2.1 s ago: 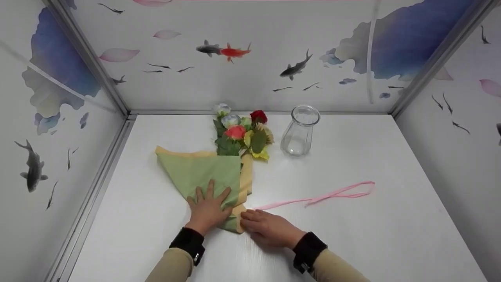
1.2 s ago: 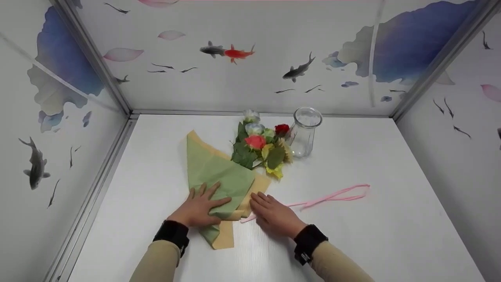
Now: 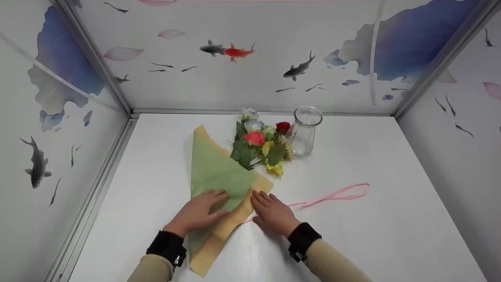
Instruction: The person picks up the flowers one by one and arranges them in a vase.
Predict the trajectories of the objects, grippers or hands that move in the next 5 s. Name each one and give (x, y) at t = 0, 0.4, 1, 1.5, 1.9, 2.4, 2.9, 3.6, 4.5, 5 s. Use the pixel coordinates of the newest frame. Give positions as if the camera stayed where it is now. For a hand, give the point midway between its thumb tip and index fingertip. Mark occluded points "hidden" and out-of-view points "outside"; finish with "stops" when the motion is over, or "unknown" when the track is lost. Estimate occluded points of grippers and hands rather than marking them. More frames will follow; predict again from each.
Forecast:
green and tan wrapping paper: (222, 192) (222, 193) (221, 191) (206, 184) stops
left hand: (232, 203) (228, 210) (203, 196) (175, 198) (163, 190) (203, 201) unknown
right hand: (257, 208) (257, 208) (258, 208) (260, 211) (261, 213) (261, 214) (264, 215) (317, 174) (317, 137) (311, 131)

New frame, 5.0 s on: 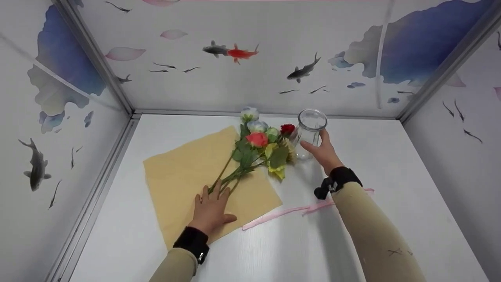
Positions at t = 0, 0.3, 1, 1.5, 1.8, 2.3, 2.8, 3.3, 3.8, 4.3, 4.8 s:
clear glass vase: (308, 135) (307, 135) (308, 138) (310, 143) (314, 148) (319, 159) (319, 168) (313, 176) (309, 179) stops
right hand: (315, 135) (314, 134) (316, 135) (314, 139) (317, 145) (323, 155) (323, 166) (318, 175) (314, 178) stops

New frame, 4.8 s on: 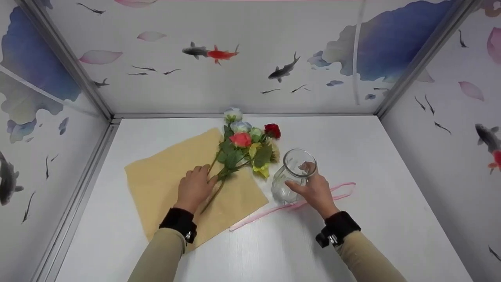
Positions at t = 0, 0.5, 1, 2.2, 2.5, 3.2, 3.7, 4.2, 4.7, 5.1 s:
long-stemmed white-blue rose: (222, 144) (222, 144) (222, 144) (216, 140) (215, 136) (209, 132) (203, 127) (200, 125) (196, 124) (196, 124)
left hand: (217, 172) (215, 169) (218, 171) (209, 172) (211, 169) (220, 162) (224, 159) (234, 153) (237, 145) (242, 142)

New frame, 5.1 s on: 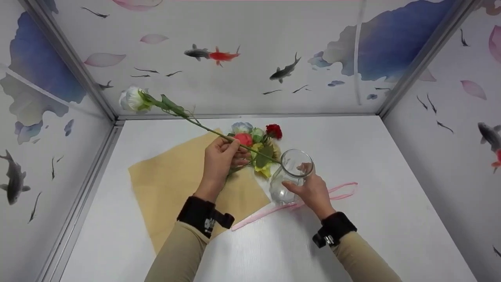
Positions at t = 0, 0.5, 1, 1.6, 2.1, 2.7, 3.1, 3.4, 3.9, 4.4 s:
long-stemmed white-blue rose: (198, 125) (209, 123) (221, 121) (234, 125) (237, 134) (236, 132) (236, 131) (237, 131) (236, 130) (243, 131)
left hand: (243, 143) (255, 144) (267, 148) (277, 156) (282, 158) (277, 152) (269, 146) stops

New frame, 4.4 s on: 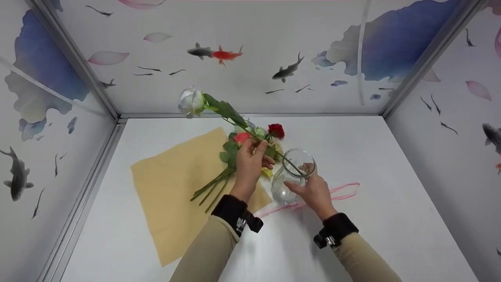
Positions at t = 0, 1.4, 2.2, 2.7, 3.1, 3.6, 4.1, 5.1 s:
long-stemmed white-blue rose: (246, 130) (274, 132) stops
left hand: (269, 143) (290, 153) (285, 157) (265, 160) (247, 159) (235, 159) (229, 165) (228, 174)

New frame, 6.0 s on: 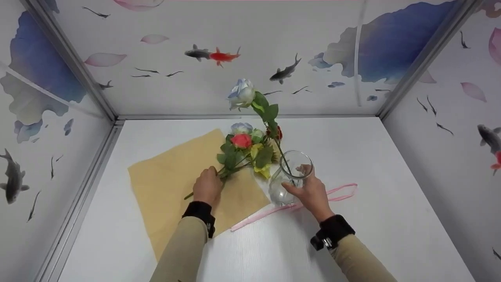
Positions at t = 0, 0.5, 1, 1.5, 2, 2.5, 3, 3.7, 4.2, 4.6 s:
coral pink rose: (232, 156) (232, 156) (231, 156) (230, 149) (221, 157) (220, 157) (218, 158) (212, 158) stops
pale green rose: (257, 136) (257, 136) (256, 137) (251, 136) (246, 137) (238, 135) (230, 138) (213, 143) (201, 151) (191, 156)
left hand: (222, 176) (220, 178) (218, 176) (220, 171) (222, 172) (222, 171) (219, 177) (201, 189) (190, 199) (180, 202)

